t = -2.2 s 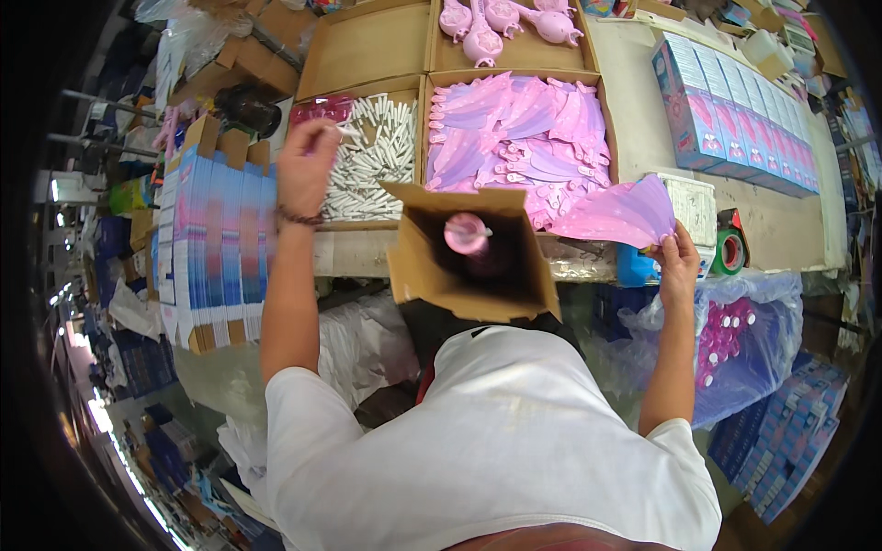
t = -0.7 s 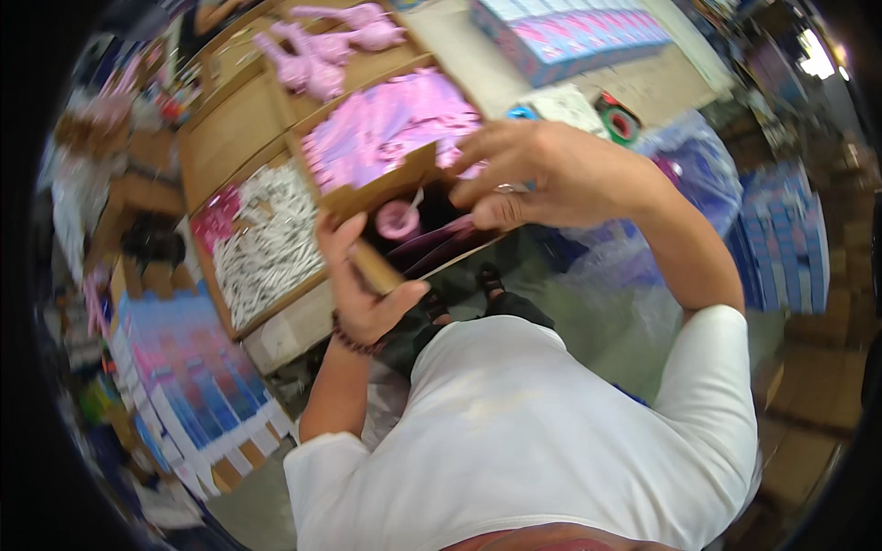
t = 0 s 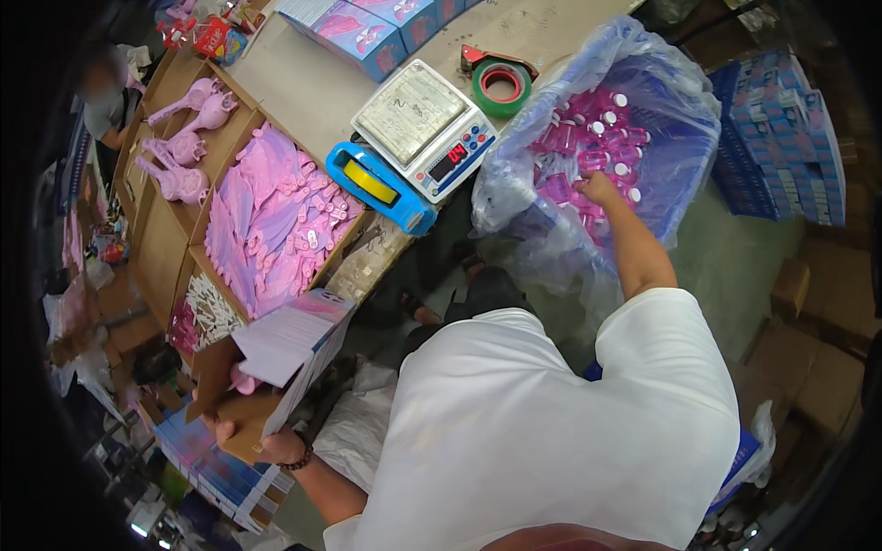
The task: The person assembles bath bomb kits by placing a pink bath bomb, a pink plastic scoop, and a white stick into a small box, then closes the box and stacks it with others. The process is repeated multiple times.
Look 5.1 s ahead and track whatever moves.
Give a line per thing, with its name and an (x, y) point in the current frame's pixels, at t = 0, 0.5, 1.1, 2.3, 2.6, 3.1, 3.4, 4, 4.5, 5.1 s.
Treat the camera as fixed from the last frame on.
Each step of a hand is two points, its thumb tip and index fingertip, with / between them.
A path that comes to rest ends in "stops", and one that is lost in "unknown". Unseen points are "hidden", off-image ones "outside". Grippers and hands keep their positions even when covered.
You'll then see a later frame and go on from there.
blue and pink toy box: (269, 375) (283, 379) (323, 380) (257, 359) (261, 357) (260, 366) (302, 363) (305, 296) (387, 14) (406, 21)
pink and purple plastic wings: (289, 379) (305, 366) (298, 409) hidden hidden hidden hidden hidden hidden hidden
pink bottle with white cap: hidden (566, 176) (335, 321) hidden hidden hidden hidden hidden hidden hidden
left hand: (259, 441)/(224, 420) (303, 427)/(249, 414) (328, 433)/(274, 433) (253, 397)/(206, 394) (255, 403)/(250, 386) (266, 410)/(237, 393) (328, 412)/(252, 389) (334, 354)/(242, 349) (341, 370)/(299, 370) (204, 463)/(188, 477)
right hand: (574, 183)/(582, 174) (558, 182)/(572, 162) (365, 383)/(304, 218) (251, 395)/(258, 370) (256, 385)/(257, 370) (257, 380)/(245, 352) (259, 339)/(241, 308) (368, 325)/(358, 207) (392, 82)/(458, 6) (373, 183)/(365, 160)

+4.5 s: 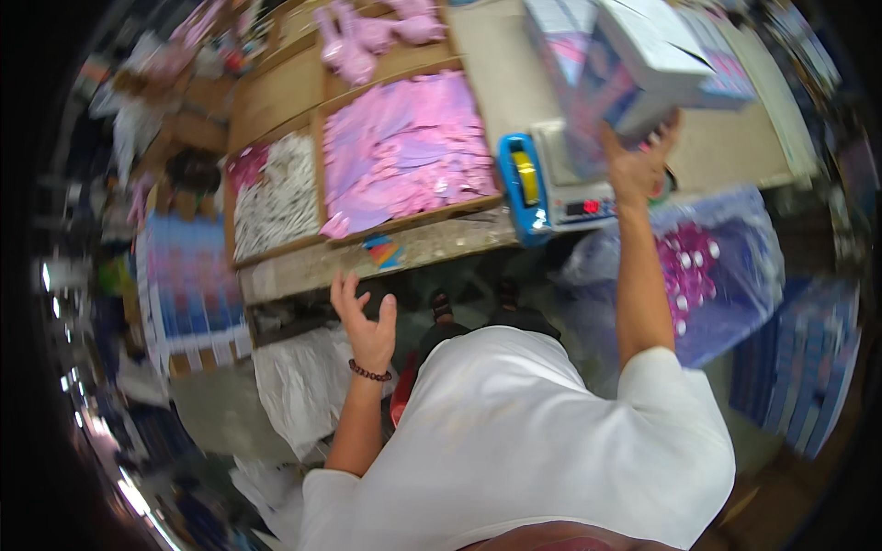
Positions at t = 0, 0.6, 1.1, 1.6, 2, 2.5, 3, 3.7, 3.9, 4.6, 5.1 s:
blue and pink folding toy box: hidden (151, 301) (139, 283) (348, 247) (358, 229) (387, 258) (378, 255) (368, 254) (353, 260) (332, 282) (308, 293)
left hand: (390, 297)/(355, 270) (169, 276)/(142, 273) (150, 291)/(143, 283) (312, 307)/(298, 265) (319, 244)/(320, 226) (369, 278)/(371, 255) (403, 283)/(393, 236) (354, 285)/(352, 206) (322, 302)/(316, 212) (317, 301)/(327, 241) (300, 273)/(322, 220)
right hand: (604, 126)/(675, 113) (544, 180)/(551, 160) (365, 253)/(364, 241) (345, 291)/(348, 276) (409, 279)/(420, 259) (424, 255)/(441, 244) (441, 268)/(459, 271) (451, 233)/(441, 222) (430, 220)/(394, 215) (380, 245)/(376, 213) (354, 303)/(337, 251)

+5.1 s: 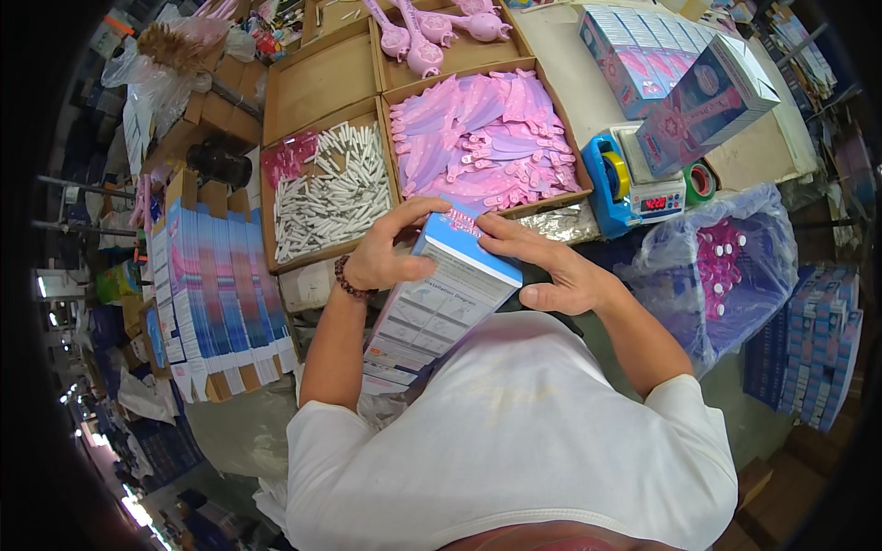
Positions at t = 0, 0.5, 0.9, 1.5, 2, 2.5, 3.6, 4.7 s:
blue and pink folding toy box: (441, 292) (429, 293) (422, 296) (406, 296) (400, 297) (415, 300) (497, 302) (489, 301)
left hand: (431, 269)/(446, 209) (439, 272)/(448, 214) (439, 264)/(439, 200) (424, 259)/(416, 192) (417, 264)/(420, 204) (437, 272)/(445, 220) (504, 279)/(501, 231) (498, 280)/(491, 228)
right hand: (517, 295)/(486, 241) (476, 273)/(467, 236) (475, 252)/(462, 217) (451, 287)/(441, 224) (435, 305)/(433, 232) (460, 296)/(458, 239) (626, 215)/(622, 218) (621, 233)/(615, 238)

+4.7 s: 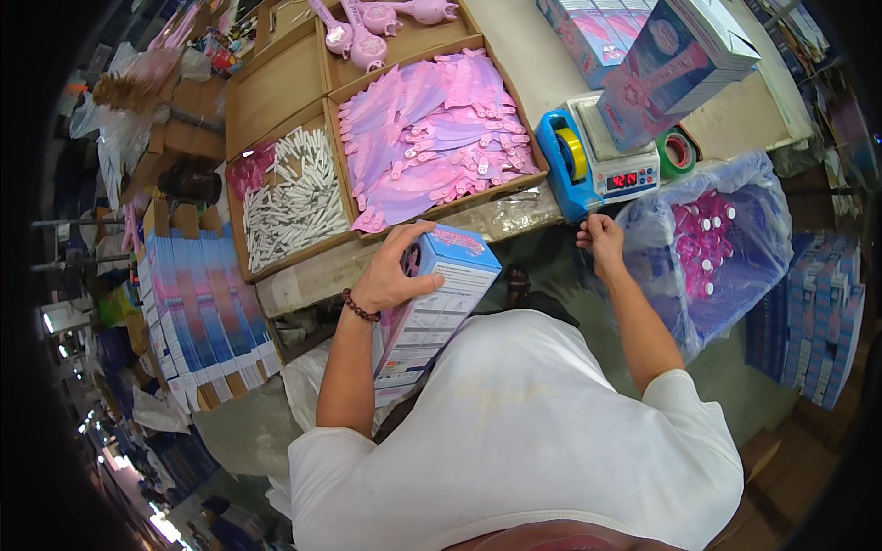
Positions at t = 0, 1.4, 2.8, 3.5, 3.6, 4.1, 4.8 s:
blue and pink folding toy box: (433, 303) (429, 239) (321, 263) (319, 281) (327, 283) (338, 285) (349, 242)
left hand: (439, 281)/(431, 227) (448, 274)/(421, 236) (281, 327)/(233, 269) (292, 307)/(269, 296) (325, 309)/(297, 286) (361, 305)/(328, 258) (360, 291)/(306, 266)
right hand: (590, 214)/(584, 219) (453, 224)/(476, 247) (418, 312)/(405, 227) (391, 288)/(356, 239) (392, 292)/(353, 250) (366, 281)/(330, 256) (370, 72)/(390, 38)

